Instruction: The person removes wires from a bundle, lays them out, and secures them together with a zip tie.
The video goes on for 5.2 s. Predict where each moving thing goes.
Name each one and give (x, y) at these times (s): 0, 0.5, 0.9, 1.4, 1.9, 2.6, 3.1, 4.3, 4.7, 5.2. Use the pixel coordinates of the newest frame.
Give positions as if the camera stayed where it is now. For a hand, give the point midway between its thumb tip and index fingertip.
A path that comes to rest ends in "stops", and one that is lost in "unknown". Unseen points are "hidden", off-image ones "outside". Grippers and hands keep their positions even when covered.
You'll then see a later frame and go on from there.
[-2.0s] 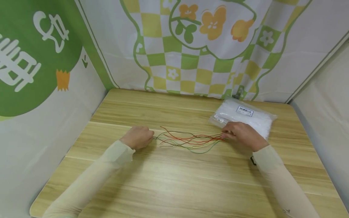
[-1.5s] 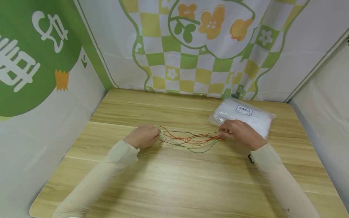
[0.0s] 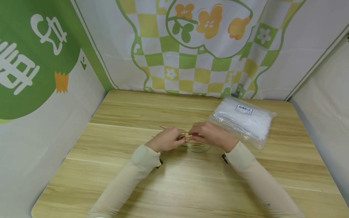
left hand: (178, 140) (183, 139) (184, 140) (181, 141) (183, 142) (180, 140) (170, 140) (156, 135) (158, 136) (155, 133)
right hand: (185, 138) (183, 137) (185, 138) (191, 136) (187, 136) (189, 137) (202, 132) (212, 131) stops

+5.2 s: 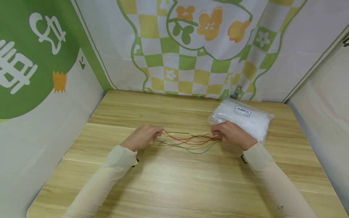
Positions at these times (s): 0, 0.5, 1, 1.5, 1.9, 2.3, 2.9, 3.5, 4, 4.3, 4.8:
left hand: (154, 134) (151, 133) (152, 133) (156, 135) (160, 136) (167, 136) (183, 141) stops
right hand: (212, 133) (212, 135) (211, 137) (212, 137) (209, 138) (212, 136) (216, 133) (225, 126) (226, 126) stops

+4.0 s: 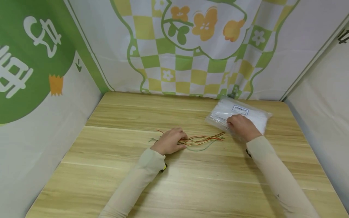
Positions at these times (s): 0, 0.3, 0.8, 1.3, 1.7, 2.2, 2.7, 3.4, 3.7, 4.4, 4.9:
white zip tie: hidden hidden hidden hidden hidden hidden hidden (221, 117) (218, 116) (216, 122) (214, 129)
right hand: (223, 125) (223, 124) (223, 123) (223, 122) (225, 122) (227, 123) (225, 122) (218, 121) (216, 120) (212, 126) (208, 133)

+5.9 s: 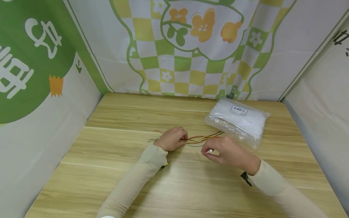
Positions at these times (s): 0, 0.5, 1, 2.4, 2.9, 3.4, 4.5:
white zip tie: (206, 151) (202, 153) (200, 150) (191, 144) (190, 142) (189, 145) (191, 139)
left hand: (182, 142) (182, 141) (182, 141) (181, 135) (182, 131) (183, 130) (186, 130)
right hand: (199, 153) (195, 156) (195, 154) (187, 150) (186, 149) (185, 152) (186, 139)

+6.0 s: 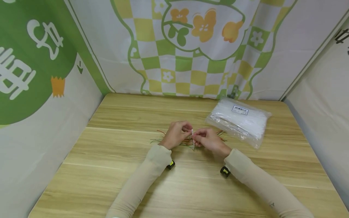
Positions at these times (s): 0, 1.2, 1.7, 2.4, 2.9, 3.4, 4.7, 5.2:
bundle of thin colored wires: (190, 142) (190, 142) (193, 141) stops
left hand: (188, 130) (188, 129) (190, 129) (188, 130) (189, 131) (196, 130) (197, 127) (192, 130)

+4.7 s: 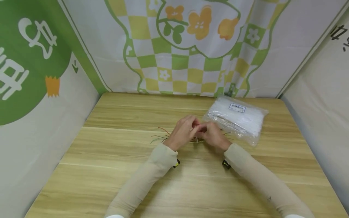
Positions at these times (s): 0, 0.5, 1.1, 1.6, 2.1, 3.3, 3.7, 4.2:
bundle of thin colored wires: (194, 139) (192, 138) (192, 138) (192, 138) (190, 139) (188, 139) stops
white zip tie: (196, 137) (194, 136) (194, 133) (193, 134) (192, 133) (190, 133) (189, 129) (185, 121)
left hand: (194, 126) (189, 129) (191, 127) (190, 128) (188, 126) (184, 142) (182, 142) (179, 140)
right hand: (189, 132) (188, 134) (188, 137) (187, 138) (187, 139) (186, 142) (188, 140) (187, 139)

